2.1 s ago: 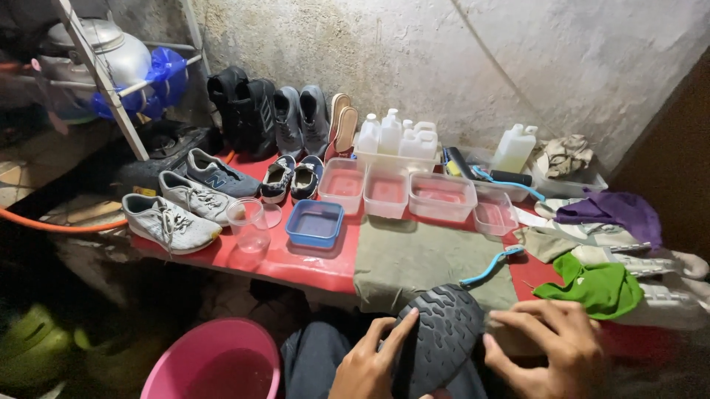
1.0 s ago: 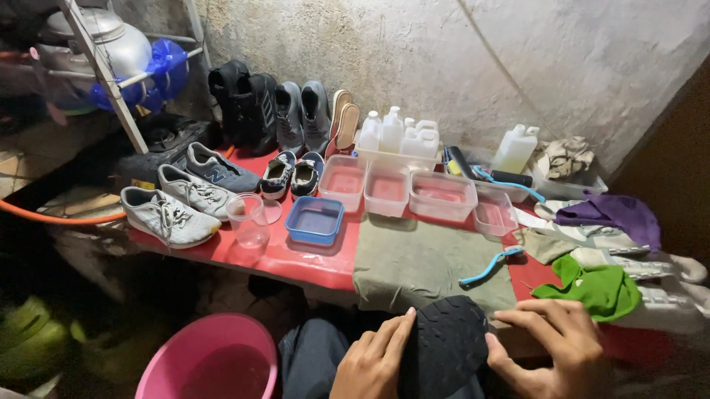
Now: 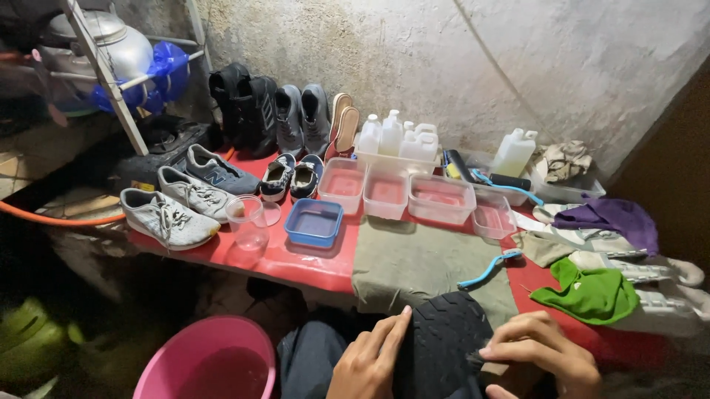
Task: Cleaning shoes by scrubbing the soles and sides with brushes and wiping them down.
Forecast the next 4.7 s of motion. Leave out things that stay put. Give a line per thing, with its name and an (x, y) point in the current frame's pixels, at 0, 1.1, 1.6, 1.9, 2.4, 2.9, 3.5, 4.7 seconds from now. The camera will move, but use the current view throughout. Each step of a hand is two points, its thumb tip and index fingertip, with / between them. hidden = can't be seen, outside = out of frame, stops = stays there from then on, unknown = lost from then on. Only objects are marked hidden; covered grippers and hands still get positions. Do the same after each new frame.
blue-grey New Balance sneaker: (444, 349) (443, 358) (438, 340) (440, 342) (447, 367) (440, 378) (423, 354) (382, 334)
wooden block brush with black bristles: (508, 372) (512, 365) (514, 333) (517, 334) (522, 337) (494, 360) (495, 351) (540, 276)
left hand: (392, 355)/(406, 308) (392, 347)/(414, 317) (411, 344)/(421, 318) (406, 345)/(421, 320) (416, 354)/(429, 332) (412, 359)/(430, 331) (415, 347)/(412, 319) (353, 315)/(380, 333)
right hand: (486, 362)/(490, 340) (483, 371)/(485, 345) (506, 345)/(502, 315) (520, 353)/(498, 336) (494, 328)/(503, 314) (461, 364)/(464, 343) (467, 347)/(472, 327) (542, 274)/(563, 284)

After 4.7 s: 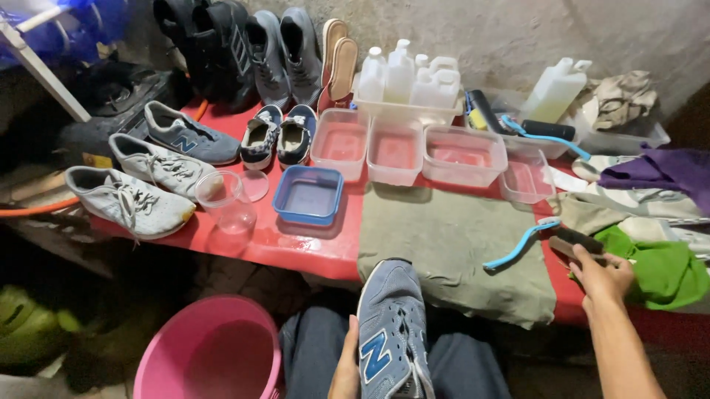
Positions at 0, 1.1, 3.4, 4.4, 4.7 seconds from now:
blue-grey New Balance sneaker: (393, 338) (436, 372) hidden hidden (398, 366)
wooden block brush with black bristles: (577, 246) (566, 255) stops
long blue brush with white bristles: (520, 247) (520, 247) (544, 174) (512, 225) (512, 335)
left hand: (356, 316)/(389, 334) (382, 363)/(363, 316) unknown
right hand: (578, 244)/(604, 254) outside/(503, 358) (546, 181)/(543, 176) (513, 242)/(515, 224) (519, 352)/(515, 329)

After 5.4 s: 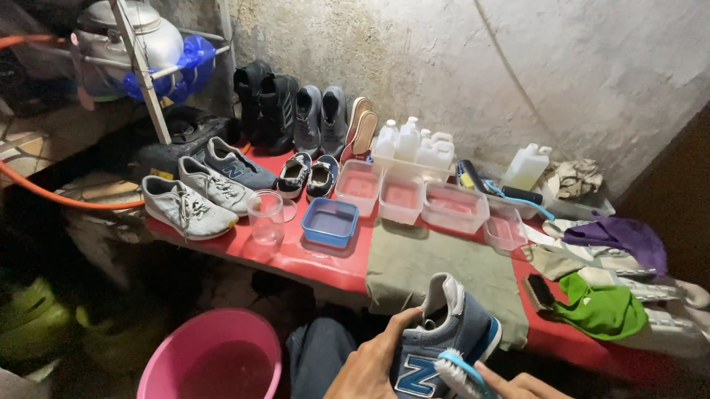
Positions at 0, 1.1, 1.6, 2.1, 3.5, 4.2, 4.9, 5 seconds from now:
blue-grey New Balance sneaker: (442, 346) (445, 354) (446, 360) (448, 363) (472, 371) (471, 371) (464, 386) (472, 391)
long blue brush with white bristles: hidden (515, 394) (520, 392) (551, 391) (588, 390) (573, 390) outside (555, 387)
left hand: (437, 391)/(428, 305) outside/(435, 324) outside/(436, 329) outside/(441, 331) outside/(461, 329) outside/(452, 314) (445, 370)/(459, 335) (444, 397)/(463, 343)

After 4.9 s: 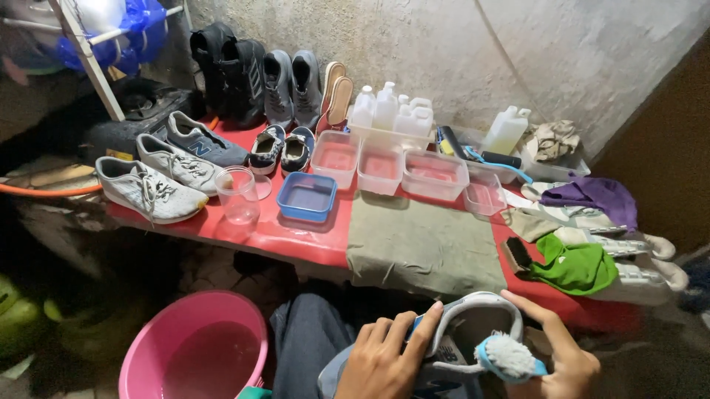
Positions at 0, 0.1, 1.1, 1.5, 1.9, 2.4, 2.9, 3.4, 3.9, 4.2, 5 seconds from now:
blue-grey New Balance sneaker: (442, 355) (450, 357) (412, 316) (399, 305) (388, 314) (387, 320) (401, 320) (413, 318) stops
long blue brush with white bristles: (526, 364) (531, 349) (499, 361) (488, 372) (475, 377) (480, 360) (512, 358) (492, 385) (521, 364) (517, 363) (515, 352)
left hand: (423, 339)/(437, 304) (423, 365)/(441, 312) (413, 342)/(394, 283) (398, 326)/(377, 274) (381, 307)/(368, 279) (386, 306)/(374, 281) (397, 322)/(391, 288) (405, 337)/(403, 294) (409, 339)/(404, 295) (408, 338)/(398, 292) (417, 343)/(402, 293)
right hand: (496, 343)/(502, 296) (499, 326)/(501, 298) (467, 381)/(457, 335) (451, 380)/(446, 344) (446, 372)/(428, 362) (440, 361)/(426, 311) (450, 363)/(440, 312) (443, 387)/(431, 332) (469, 353)/(459, 305) (463, 354)/(457, 303) (470, 357)/(459, 308)

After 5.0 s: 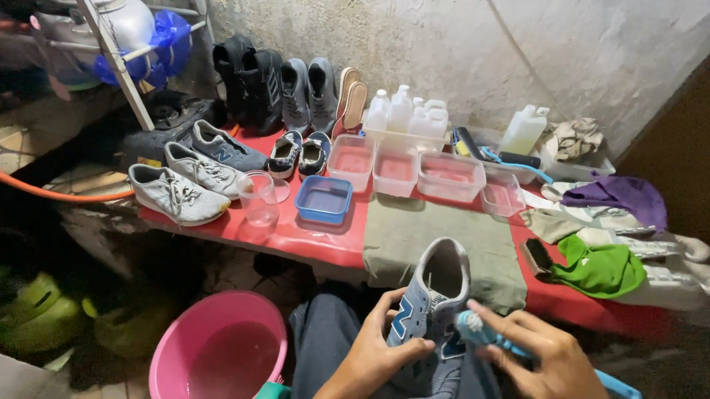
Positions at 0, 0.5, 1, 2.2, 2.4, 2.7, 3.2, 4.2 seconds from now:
blue-grey New Balance sneaker: (430, 321) (427, 319) (434, 320) (439, 321) (437, 319) (437, 319) (439, 321) (453, 326)
long blue brush with white bristles: (530, 355) (502, 363) (493, 356) (541, 352) (529, 353) (542, 349) (547, 344) (563, 356)
left hand: (430, 343)/(415, 294) (420, 335)/(416, 294) (409, 331)/(423, 288) (408, 325)/(419, 280) (416, 314)/(420, 280) (422, 313)/(423, 282) (426, 320)/(431, 286) (436, 328)/(438, 287)
right hand: (485, 359)/(472, 310) (468, 357)/(459, 312) (472, 357)/(461, 305) (491, 342)/(482, 299) (487, 341)/(476, 296) (477, 333)/(477, 286) (469, 346)/(463, 312) (478, 357)/(477, 317)

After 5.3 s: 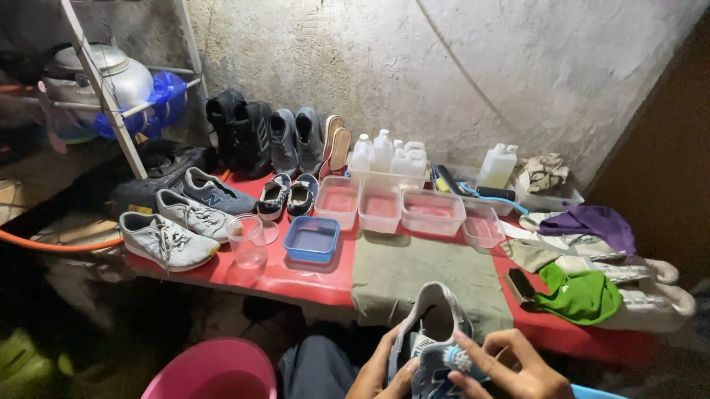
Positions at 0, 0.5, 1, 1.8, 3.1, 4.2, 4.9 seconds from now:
blue-grey New Balance sneaker: (430, 349) (439, 352) (431, 351) (434, 350) (434, 351) (443, 357) (435, 350)
long blue brush with white bristles: (524, 380) (535, 384) (547, 387) (531, 388) hidden (529, 369) (499, 378)
left hand: (417, 359)/(413, 318) (425, 365)/(422, 325) (419, 361)/(416, 320) (421, 361)/(420, 323) (416, 357)/(421, 324) outside/(434, 321) (425, 370)/(408, 311)

